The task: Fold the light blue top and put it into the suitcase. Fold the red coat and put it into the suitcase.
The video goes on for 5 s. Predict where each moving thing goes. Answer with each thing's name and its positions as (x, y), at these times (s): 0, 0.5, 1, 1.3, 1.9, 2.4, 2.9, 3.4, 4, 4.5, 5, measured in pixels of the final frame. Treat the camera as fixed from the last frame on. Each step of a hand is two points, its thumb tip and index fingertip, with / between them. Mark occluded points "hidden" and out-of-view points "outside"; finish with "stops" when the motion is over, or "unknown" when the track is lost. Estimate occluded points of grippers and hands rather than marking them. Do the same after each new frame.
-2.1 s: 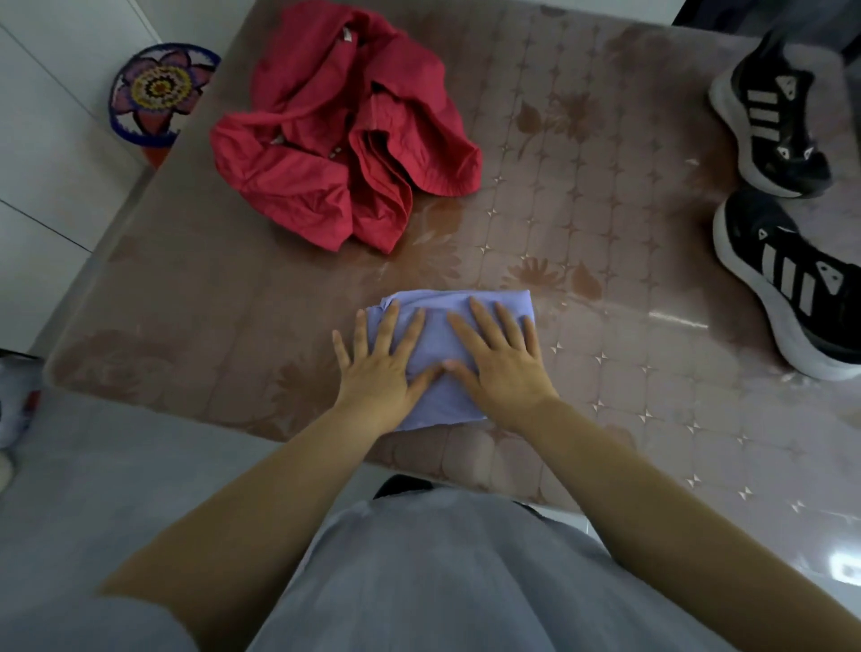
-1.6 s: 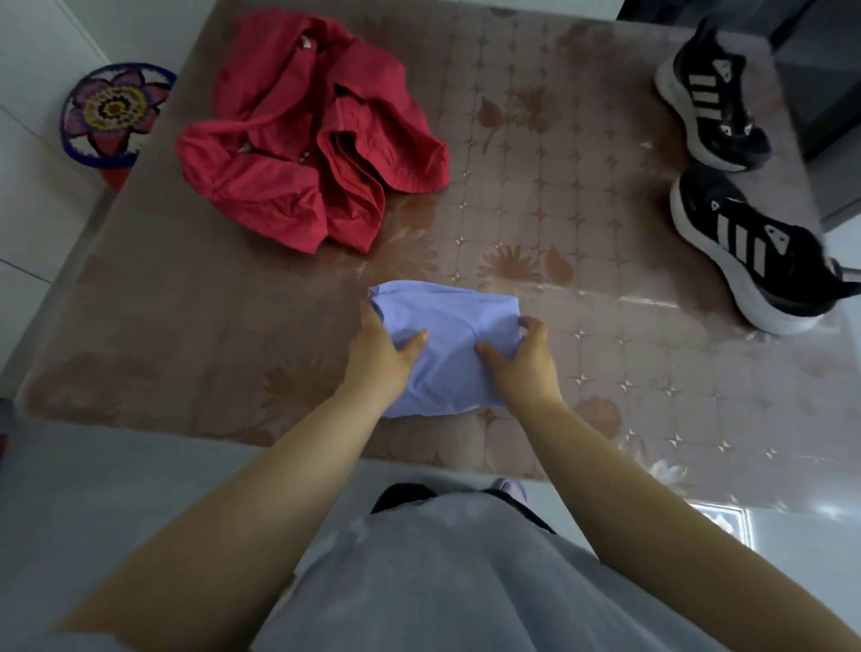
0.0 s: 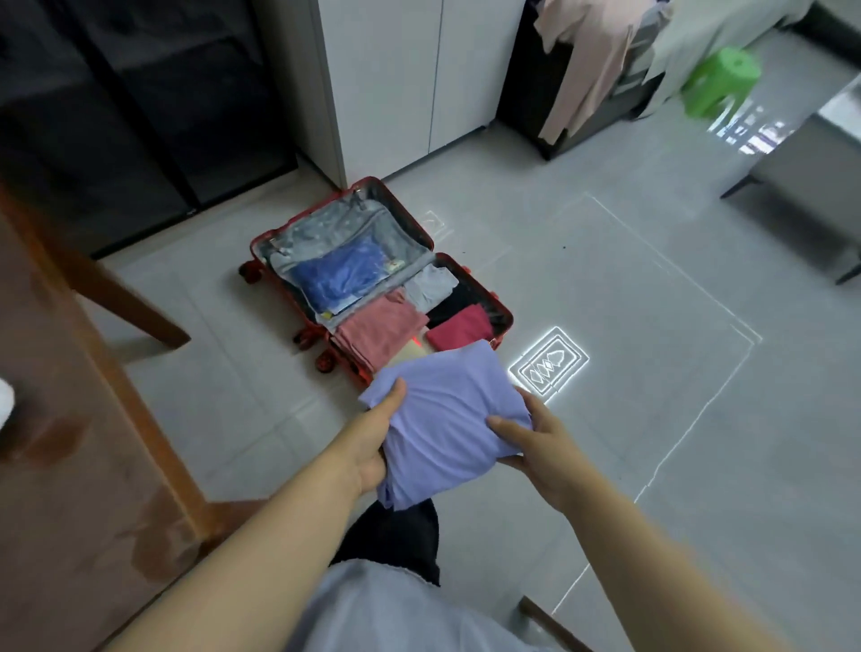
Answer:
light blue folded top: (444, 421) (416, 284) (400, 308) (381, 312) (374, 317) (371, 316) (371, 316) (371, 316) (371, 316) hidden hidden
left hand: (405, 375)/(423, 395) (376, 254)/(390, 278) (388, 316)/(375, 315) (356, 308)/(349, 310) (389, 330)/(358, 315) (388, 334)/(354, 315) (350, 302)/(304, 299) (101, 432)/(61, 441) outside unknown
right hand: (483, 422)/(495, 386) (444, 259)/(446, 266) (412, 298)/(408, 272) (390, 305)/(385, 288) (385, 335)/(373, 306) (385, 337)/(371, 307) (367, 287)/(362, 266) (178, 412)/(151, 389) outside outside outside

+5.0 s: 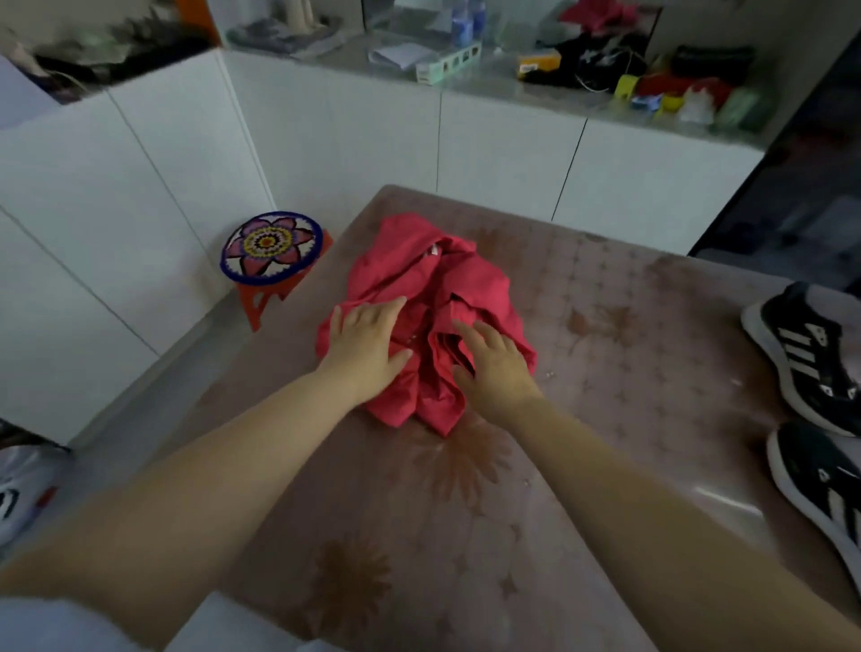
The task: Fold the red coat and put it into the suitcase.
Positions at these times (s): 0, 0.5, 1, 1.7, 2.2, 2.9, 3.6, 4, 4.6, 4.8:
red hooded coat with white stripes: (424, 323) (421, 318) (426, 320) (430, 324) (528, 485) (469, 455) (544, 480) (542, 493) (655, 558) (660, 538)
left hand: (409, 346)/(400, 289) (353, 309)/(348, 311) (366, 299)/(380, 287) (363, 328)/(370, 319) (448, 399)/(454, 393) (361, 396)/(340, 347) (379, 418)/(369, 385) (390, 425)/(404, 418) (499, 376)/(511, 341) (539, 375)/(558, 309)
right hand: (454, 365)/(455, 316) (458, 362)/(444, 348) (448, 364)/(438, 311) (509, 396)/(492, 393) outside/(602, 617) (639, 495)/(619, 458) (489, 488)/(493, 448) (325, 488)/(429, 432) (776, 481)/(782, 445) outside

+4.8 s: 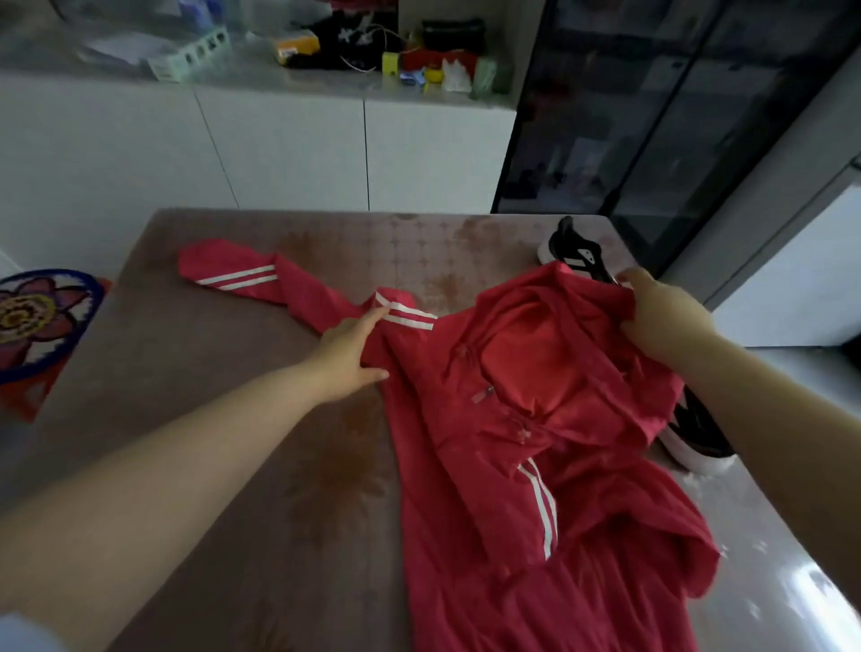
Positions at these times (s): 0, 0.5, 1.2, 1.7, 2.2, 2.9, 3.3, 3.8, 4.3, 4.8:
red hooded coat with white stripes: (531, 470) (505, 399) (507, 381) (494, 400) (486, 381) (386, 420) (401, 454) (434, 473) (445, 479) (442, 466)
left hand: (386, 374)/(383, 302) (380, 308)/(368, 267) (276, 365)/(260, 343) (245, 384)/(238, 360) (270, 328)/(226, 291) outside (204, 378)/(237, 355) (408, 385)/(404, 378) (540, 419)/(502, 371) (385, 304)/(384, 308)
right hand: (628, 317)/(620, 275) (607, 206)/(595, 191) (455, 443)/(448, 397) (320, 394)/(317, 336) (320, 387)/(300, 367) (151, 478)/(111, 460) (326, 453)/(329, 411) (495, 405)/(520, 365) (520, 396)/(514, 369) (528, 351)/(522, 338)

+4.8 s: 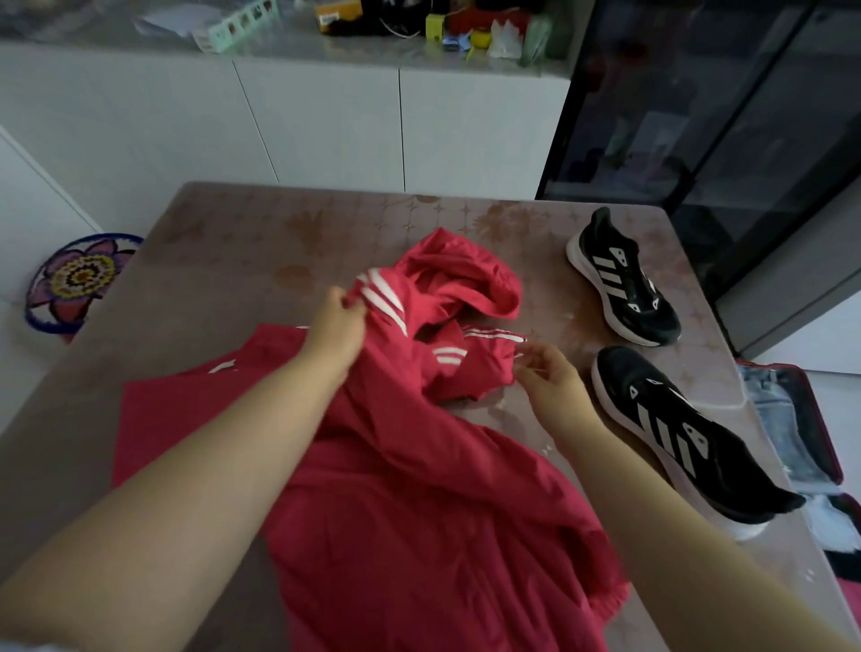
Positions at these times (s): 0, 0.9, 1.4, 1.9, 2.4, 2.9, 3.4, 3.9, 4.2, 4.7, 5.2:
red hooded coat with white stripes: (410, 477) (407, 474) (404, 486) (407, 486) (392, 452) (413, 470) (413, 470) (417, 462) (406, 454) (441, 424) (441, 424)
left hand: (358, 300)/(361, 302) (385, 328)/(339, 269) (372, 397)/(355, 324) (507, 351)/(512, 268) (635, 451)/(633, 370) (371, 413)/(358, 352) (325, 342)/(311, 300) (338, 330)/(331, 313) (321, 303)/(312, 304) (342, 256)/(327, 226) (371, 523)/(383, 460)
right hand: (515, 366)/(512, 350) (528, 355)/(515, 343) (476, 383)/(489, 332) (580, 287)/(567, 279) (808, 408)/(791, 395) (502, 405)/(509, 360) (404, 331)/(414, 291) (417, 308)/(440, 286) (487, 313)/(495, 317) (451, 269)/(464, 223) (506, 438)/(516, 391)

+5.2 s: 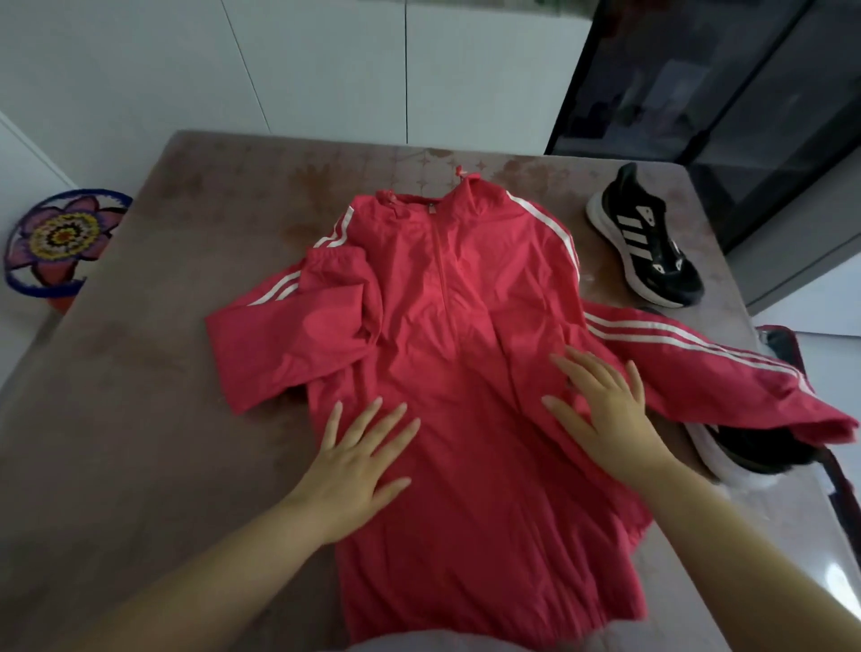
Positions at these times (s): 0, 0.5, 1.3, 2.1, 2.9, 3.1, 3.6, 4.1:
red hooded coat with white stripes: (471, 397) (462, 397) (458, 419) (463, 411) (463, 411) (467, 398) (457, 403) (461, 407)
left hand: (405, 482)/(413, 422) (375, 529)/(305, 462) (267, 612)/(247, 541) (333, 492)/(342, 435) (236, 338)/(228, 300) (226, 337)/(228, 314) (265, 327)/(265, 300) (331, 311)/(302, 255)
right hand: (545, 399)/(548, 353) (635, 476)/(624, 505) (624, 631)/(642, 548) (450, 597)/(464, 493) (353, 284)/(350, 245) (336, 303)/(343, 254) (514, 279)/(531, 281) (647, 293)/(674, 292)

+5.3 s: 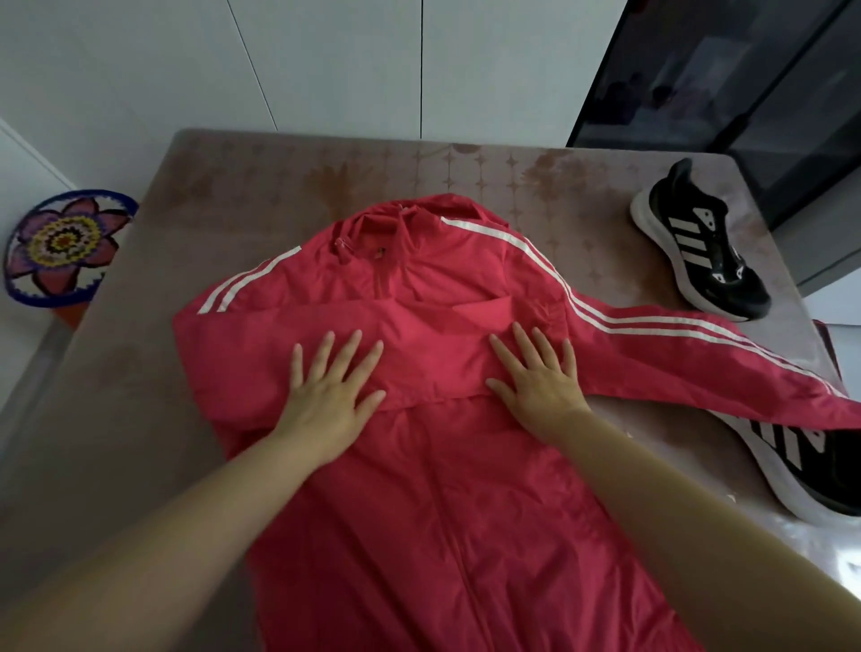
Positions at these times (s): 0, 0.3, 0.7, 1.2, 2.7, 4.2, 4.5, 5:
red hooded coat with white stripes: (424, 430) (424, 430) (424, 430) (439, 446) (452, 457) (427, 427) stops
left hand: (381, 393)/(377, 338) (388, 394)/(382, 345) (480, 411)/(469, 360) (696, 407)/(701, 342) (531, 281)/(624, 319) (274, 352)/(268, 309) (321, 377)/(296, 329) (342, 246)/(327, 207)
right hand: (492, 379)/(490, 330) (548, 362)/(552, 313) (710, 409)/(717, 319) outside/(848, 398) (603, 385)/(571, 363) (468, 348)/(467, 305) (465, 351)/(461, 304) (440, 231)/(452, 200)

